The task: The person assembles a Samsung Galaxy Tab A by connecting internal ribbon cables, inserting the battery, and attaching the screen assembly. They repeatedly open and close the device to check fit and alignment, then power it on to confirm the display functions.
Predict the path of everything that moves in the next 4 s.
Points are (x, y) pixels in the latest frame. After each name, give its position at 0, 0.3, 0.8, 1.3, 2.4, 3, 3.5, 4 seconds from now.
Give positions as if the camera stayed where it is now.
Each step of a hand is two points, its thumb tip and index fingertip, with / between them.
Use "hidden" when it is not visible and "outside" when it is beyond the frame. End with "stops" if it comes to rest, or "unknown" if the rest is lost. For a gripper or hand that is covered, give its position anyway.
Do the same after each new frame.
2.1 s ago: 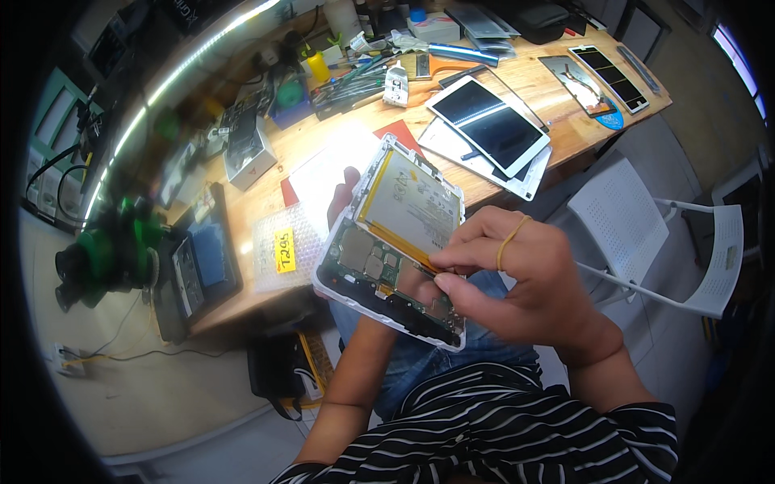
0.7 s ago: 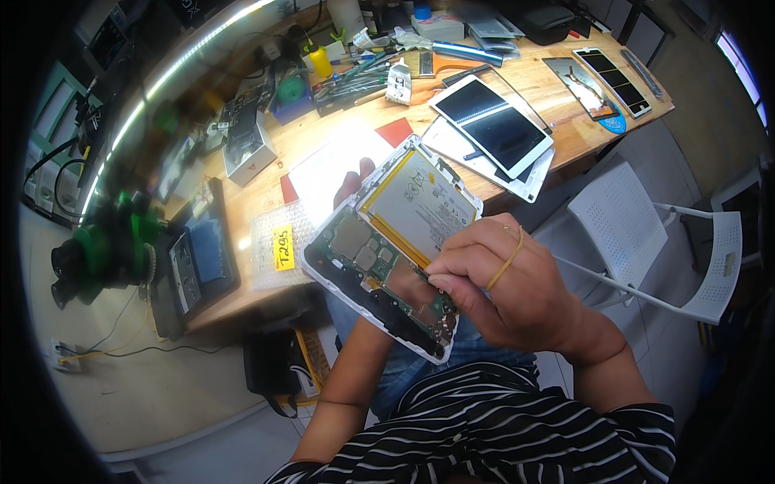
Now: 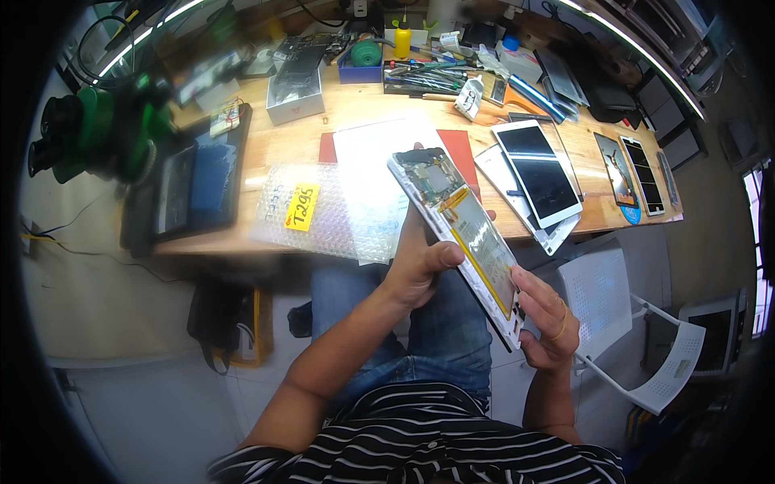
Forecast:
Samsung Galaxy Tab A tablet with open back: (460, 236) (477, 227) (464, 233) (445, 251) (456, 269) stops
left hand: (450, 252)/(461, 180) (461, 233)/(416, 153) (452, 227)/(418, 153) (421, 269)/(453, 189) (444, 321)/(434, 175) (450, 323)/(449, 181) (448, 326)/(448, 181) (444, 330)/(435, 181)
right hand: (499, 339)/(514, 294) (513, 309)/(524, 287) (500, 315)/(512, 302) (476, 351)/(476, 330) (479, 281)/(462, 242) (488, 280)/(471, 249) (488, 277)/(474, 248) (482, 277)/(467, 253)

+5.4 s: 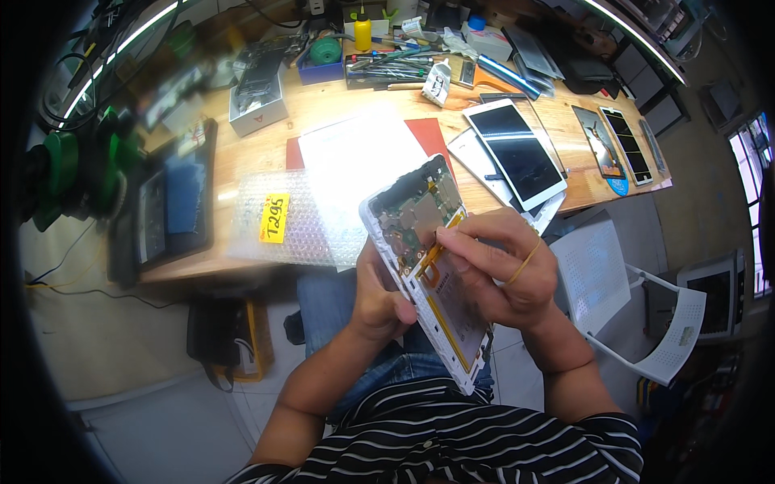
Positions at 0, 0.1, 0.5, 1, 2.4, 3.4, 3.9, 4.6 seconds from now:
Samsung Galaxy Tab A tablet with open back: (431, 266) (432, 269) (438, 259) (444, 268) stops
left hand: (408, 311)/(425, 216) (406, 309)/(425, 216) (419, 277)/(417, 190) (432, 279)/(426, 185) (445, 294)/(417, 188) (433, 282)/(435, 198) (430, 276)/(436, 204) (432, 274)/(438, 207)
right hand: (458, 263)/(440, 235) (459, 263)/(439, 238) (454, 253)/(447, 219) (448, 264)/(441, 230) (459, 267)/(447, 236) (454, 268)/(448, 240) (451, 264)/(450, 235) (452, 259)/(448, 232)

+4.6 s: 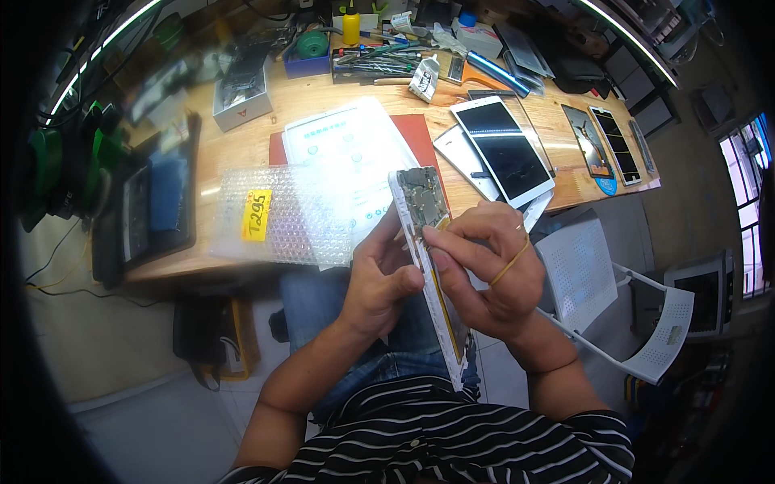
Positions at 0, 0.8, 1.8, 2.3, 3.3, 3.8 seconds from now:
Samsung Galaxy Tab A tablet with open back: (432, 269) (438, 263) (325, 116) (292, 85) (287, 111) (287, 109)
left hand: (416, 276)/(423, 204) (432, 282)/(424, 194) (310, 81)/(309, 55) (271, 59)/(291, 56) (277, 73)/(289, 71) (277, 71)/(284, 74)
right hand: (436, 259)/(432, 232) (447, 263)/(438, 234) (357, 117)/(366, 63) (317, 36)/(309, 46) (321, 53)/(316, 65) (321, 54)/(314, 65)

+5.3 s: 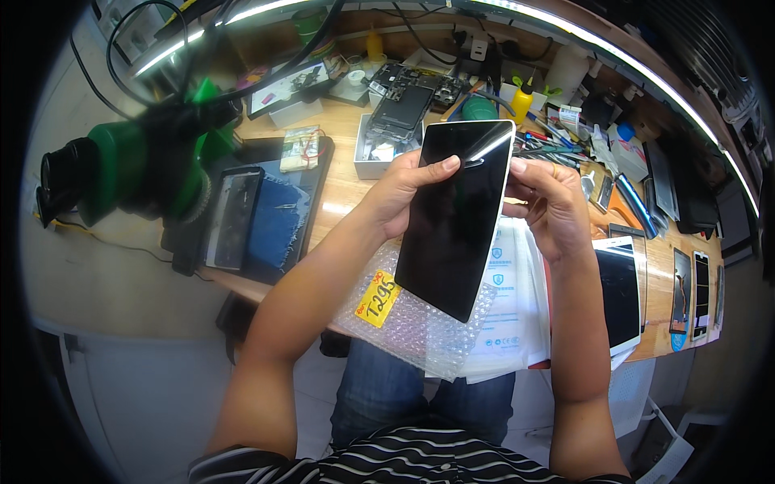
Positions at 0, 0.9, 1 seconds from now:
Samsung Galaxy Tab A tablet with open back: (455, 215) (484, 179) (484, 178)
left hand: (454, 157)/(464, 156) (466, 180)/(474, 161) (465, 178)/(474, 161)
right hand: (517, 161)/(504, 165) (541, 149)/(527, 143) (541, 149)/(527, 142)

